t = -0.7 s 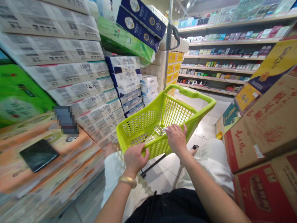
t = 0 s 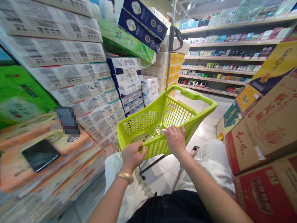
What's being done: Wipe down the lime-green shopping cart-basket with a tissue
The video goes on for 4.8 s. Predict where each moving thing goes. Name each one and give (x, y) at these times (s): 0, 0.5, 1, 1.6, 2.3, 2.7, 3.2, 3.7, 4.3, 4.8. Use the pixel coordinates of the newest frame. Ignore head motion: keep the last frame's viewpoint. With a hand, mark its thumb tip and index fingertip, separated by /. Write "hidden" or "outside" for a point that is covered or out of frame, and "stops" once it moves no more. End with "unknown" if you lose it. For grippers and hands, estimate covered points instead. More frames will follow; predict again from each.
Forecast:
white tissue: (165, 131) (172, 126) (172, 128) (168, 130) (167, 132) (194, 123) (184, 127) (169, 132) (165, 133) (180, 128)
left hand: (144, 147)/(143, 147) (138, 143)/(138, 145) (137, 140)/(138, 139) (163, 143)/(162, 130) (164, 146)/(163, 133) (163, 147)/(164, 133) stops
right hand: (166, 131)/(164, 132) (173, 126)/(172, 128) (173, 127)/(171, 129) (170, 130)/(168, 131) (169, 132)/(166, 132) (195, 122)/(192, 121) (186, 127)/(183, 127) (170, 132)/(167, 133) (167, 133)/(166, 134) (182, 128)/(179, 129)

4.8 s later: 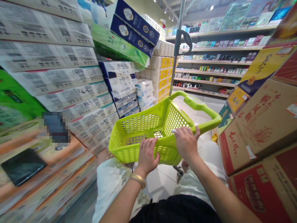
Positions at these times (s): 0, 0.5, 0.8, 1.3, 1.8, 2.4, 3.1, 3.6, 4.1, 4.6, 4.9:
white tissue: (174, 131) (177, 131) (164, 136) (185, 126) (181, 129) (172, 132) (178, 131) (166, 137) (158, 139) (166, 138) (174, 134)
right hand: (175, 131)/(173, 132) (178, 132)/(175, 131) (166, 135)/(165, 136) (186, 127)/(184, 127) (182, 129)/(179, 129) (174, 132)/(172, 132) (180, 131)/(177, 130) (168, 137)/(165, 137) (162, 141)/(157, 140) (169, 139)/(165, 136) (176, 135)/(173, 133)

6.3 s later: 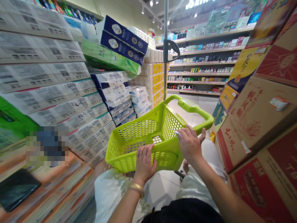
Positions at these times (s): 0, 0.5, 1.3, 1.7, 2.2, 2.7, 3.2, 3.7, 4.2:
white tissue: (178, 133) (169, 138) (179, 132) (172, 136) (164, 140) (165, 139) (179, 129) (194, 123) (198, 125)
left hand: (153, 158)/(154, 145) (153, 158)/(154, 145) (153, 157)/(154, 144) (153, 157)/(154, 144) (153, 156)/(154, 143) (154, 155)/(156, 143) (150, 149)/(154, 138) (146, 146)/(150, 137) (140, 145)/(143, 135)
right hand: (180, 133)/(176, 133) (172, 137)/(169, 137) (180, 132)/(177, 132) (175, 135)/(171, 135) (167, 139)/(163, 139) (168, 138)/(164, 139) (181, 128)/(178, 128) (194, 122)/(191, 122) (197, 123)/(194, 124)

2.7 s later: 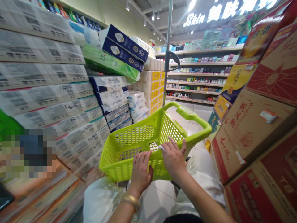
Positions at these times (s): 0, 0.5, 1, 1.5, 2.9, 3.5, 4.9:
lime-green shopping cart: (151, 142) (151, 141) (152, 140) (152, 141) (158, 136) (156, 134) (164, 124)
white tissue: (161, 148) (177, 138) (191, 132) (196, 134) (184, 143) (179, 138) (176, 123)
left hand: (149, 165)/(152, 151) (146, 158)/(150, 147) (141, 155)/(146, 145) (135, 153)/(139, 142) (179, 160)/(175, 138) (176, 159)/(173, 155) (156, 137)/(154, 138)
right hand: (165, 147)/(161, 148) (179, 136)/(175, 136) (192, 131)/(189, 131) (195, 132)/(191, 133) (184, 142)/(179, 140) (182, 137)/(175, 137) (178, 122)/(173, 122)

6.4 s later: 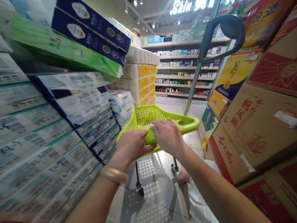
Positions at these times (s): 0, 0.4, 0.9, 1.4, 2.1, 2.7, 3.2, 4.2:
lime-green shopping cart: (152, 127) (152, 129) (151, 128) (151, 127) (151, 128) (152, 129) (151, 129) (158, 134)
white tissue: (152, 126) (164, 124) (165, 123) (154, 125) (165, 123) (163, 124) (166, 125) (166, 135)
left hand: (154, 145)/(145, 140) (152, 146)/(143, 142) (151, 146)/(141, 141) (149, 145)/(140, 141) (150, 146)/(140, 141) (151, 147)/(141, 143) (151, 149)/(140, 144) (152, 156)/(139, 152)
right hand: (154, 126)/(151, 126) (164, 124)/(162, 124) (165, 122)/(162, 122) (154, 124)/(153, 126) (165, 123)/(163, 123) (163, 123)/(162, 125) (167, 125)/(164, 124) (168, 136)/(164, 131)

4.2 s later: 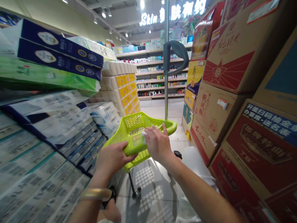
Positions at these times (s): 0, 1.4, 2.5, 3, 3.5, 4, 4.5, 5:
lime-green shopping cart: (139, 135) (148, 147) (146, 152) (144, 152) (143, 152) (143, 152) (148, 156) (148, 160)
white tissue: (144, 134) (164, 133) (163, 137) (151, 140) (146, 146) (151, 146) (166, 144) (167, 149)
left hand: (136, 153)/(125, 153) (138, 162)/(126, 162) (143, 166)/(128, 166) (143, 167)/(129, 166) (143, 168)/(129, 167) (142, 169)/(128, 167) (141, 176)/(127, 174) (140, 182)/(126, 180)
right hand: (145, 134)/(143, 131) (167, 132)/(163, 132) (164, 137)/(162, 136) (152, 140)/(149, 141) (148, 146)/(146, 145) (152, 146)/(149, 146) (168, 143)/(164, 144) (168, 148)/(165, 148)

